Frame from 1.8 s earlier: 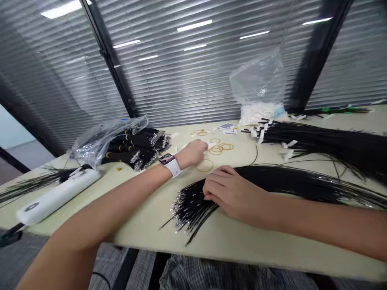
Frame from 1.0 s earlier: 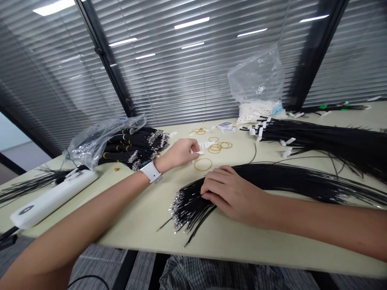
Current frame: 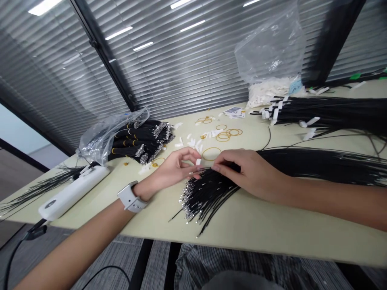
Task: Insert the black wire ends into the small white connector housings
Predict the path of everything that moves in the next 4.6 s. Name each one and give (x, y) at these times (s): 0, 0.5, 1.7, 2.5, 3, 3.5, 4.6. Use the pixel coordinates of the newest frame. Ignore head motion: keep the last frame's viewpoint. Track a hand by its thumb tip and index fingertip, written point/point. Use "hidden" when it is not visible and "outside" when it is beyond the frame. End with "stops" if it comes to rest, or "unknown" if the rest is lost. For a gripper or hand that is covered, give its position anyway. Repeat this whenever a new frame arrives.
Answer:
small bunch of thin black wires: (207, 168) (212, 155) (211, 162) (211, 164) (212, 165) (213, 168) (212, 162)
left hand: (205, 169)/(200, 162) (200, 163)/(195, 158) (205, 169)/(200, 165) (209, 173)/(202, 169) (209, 175)/(203, 169) (211, 177)/(205, 171) (208, 170)/(202, 165)
right hand: (216, 166)/(217, 171) (224, 156)/(227, 161) (223, 163)/(222, 165) (221, 164)/(220, 166) (219, 166)/(216, 163) (219, 169)/(213, 161) (225, 163)/(222, 165)

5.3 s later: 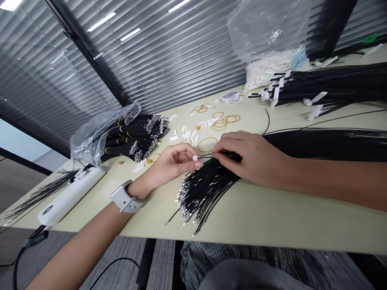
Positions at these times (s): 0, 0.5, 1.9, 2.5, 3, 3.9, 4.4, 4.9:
small white connector housing: (195, 158) (197, 160) (195, 154) (199, 160) (199, 161) (203, 169) (194, 153) (194, 150)
small bunch of thin black wires: (207, 155) (207, 160) (206, 152) (206, 158) (206, 159) (206, 153) (206, 150) (209, 146)
left hand: (203, 167)/(197, 161) (204, 170)/(198, 164) (202, 165)/(197, 158) (207, 169)/(200, 160) (206, 173)/(200, 163) (210, 178)/(205, 172) (202, 161)/(198, 155) (199, 155)/(198, 151)
right hand: (219, 154)/(217, 158) (216, 159)/(214, 162) (218, 151)/(215, 151) (214, 156)/(214, 161) (213, 160)/(211, 164) (212, 166)/(208, 170) (220, 151)/(210, 151) (215, 173)/(216, 177)

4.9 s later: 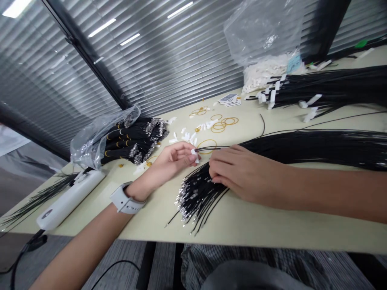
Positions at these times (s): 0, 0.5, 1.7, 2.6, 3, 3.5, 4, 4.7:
small white connector housing: (194, 152) (192, 151) (195, 154) (197, 156) (199, 157) stops
right hand: (215, 174)/(216, 178) (217, 154)/(217, 157) (221, 159)/(219, 162) (215, 161)/(215, 164) (216, 161)/(217, 165) (218, 161)/(220, 164) (219, 160)/(220, 164) (219, 158)/(221, 161)

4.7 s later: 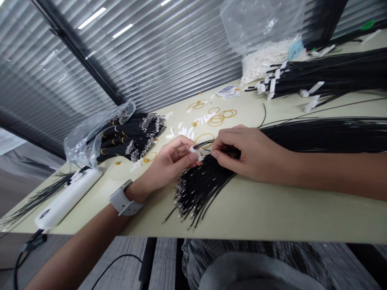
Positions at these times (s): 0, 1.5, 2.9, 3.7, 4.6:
left hand: (198, 156)/(196, 152) (196, 153)/(193, 150) (201, 159)/(200, 153) (197, 153)/(196, 147) (204, 160)/(204, 156)
right hand: (216, 153)/(218, 156) (215, 155)/(215, 159) (213, 158)/(213, 163) (218, 157)/(205, 158) (215, 164)/(202, 162)

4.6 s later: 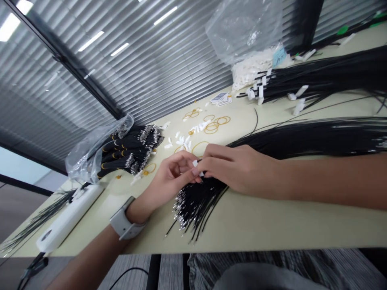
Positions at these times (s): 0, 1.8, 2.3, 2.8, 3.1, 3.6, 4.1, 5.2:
left hand: (202, 170)/(201, 166) (127, 166)/(110, 172) (133, 175)/(114, 175) (150, 161)/(132, 169) (159, 161)/(145, 161) (185, 166)/(184, 161) (144, 180)/(154, 160) (166, 165)/(164, 162)

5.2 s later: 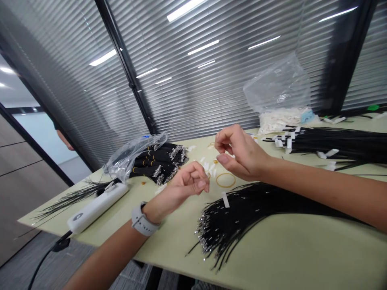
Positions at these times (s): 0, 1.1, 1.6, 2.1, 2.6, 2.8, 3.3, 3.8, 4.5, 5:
small white connector housing: (226, 200) (226, 189) (223, 167) (209, 118) (209, 93) (209, 84) (211, 168) (214, 180) stops
small bunch of thin black wires: hidden (235, 182) (237, 169) (236, 146) (245, 100) (249, 81) (236, 170) (251, 179) (255, 182) (253, 183)
left hand: (208, 183)/(205, 181) (217, 182)/(220, 174) (231, 179)/(231, 162) (221, 117)/(216, 120) unknown
right hand: (215, 155)/(220, 144) (242, 184)/(241, 188) (243, 182)/(235, 168) (241, 185)/(243, 155) (245, 182)/(241, 169) (244, 184)/(244, 185) (250, 185)/(248, 190) (234, 208)/(234, 216) (236, 179)/(238, 186) (238, 181)/(243, 188)

